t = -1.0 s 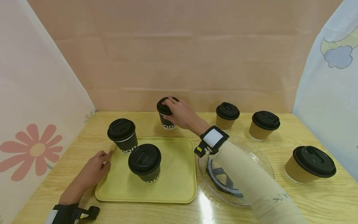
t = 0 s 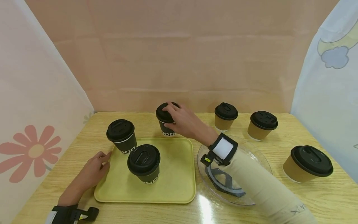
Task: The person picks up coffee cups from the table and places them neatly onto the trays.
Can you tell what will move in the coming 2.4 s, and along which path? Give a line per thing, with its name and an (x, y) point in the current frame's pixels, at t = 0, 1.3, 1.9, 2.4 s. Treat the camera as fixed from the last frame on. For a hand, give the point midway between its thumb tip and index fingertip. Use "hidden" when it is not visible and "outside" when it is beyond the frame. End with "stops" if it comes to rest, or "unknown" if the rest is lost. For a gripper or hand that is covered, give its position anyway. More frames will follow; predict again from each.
black coffee cup with white lettering: (168, 118) (166, 135) (166, 138) (166, 138)
right hand: (165, 118) (163, 137) (164, 142) (163, 143)

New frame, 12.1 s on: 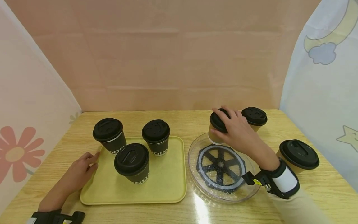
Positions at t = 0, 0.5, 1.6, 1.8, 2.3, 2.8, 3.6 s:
brown coffee cup with black lid: (220, 126) (218, 131) (217, 135) stops
right hand: (215, 120) (213, 127) (210, 133) (210, 133) (210, 133) (213, 128) unknown

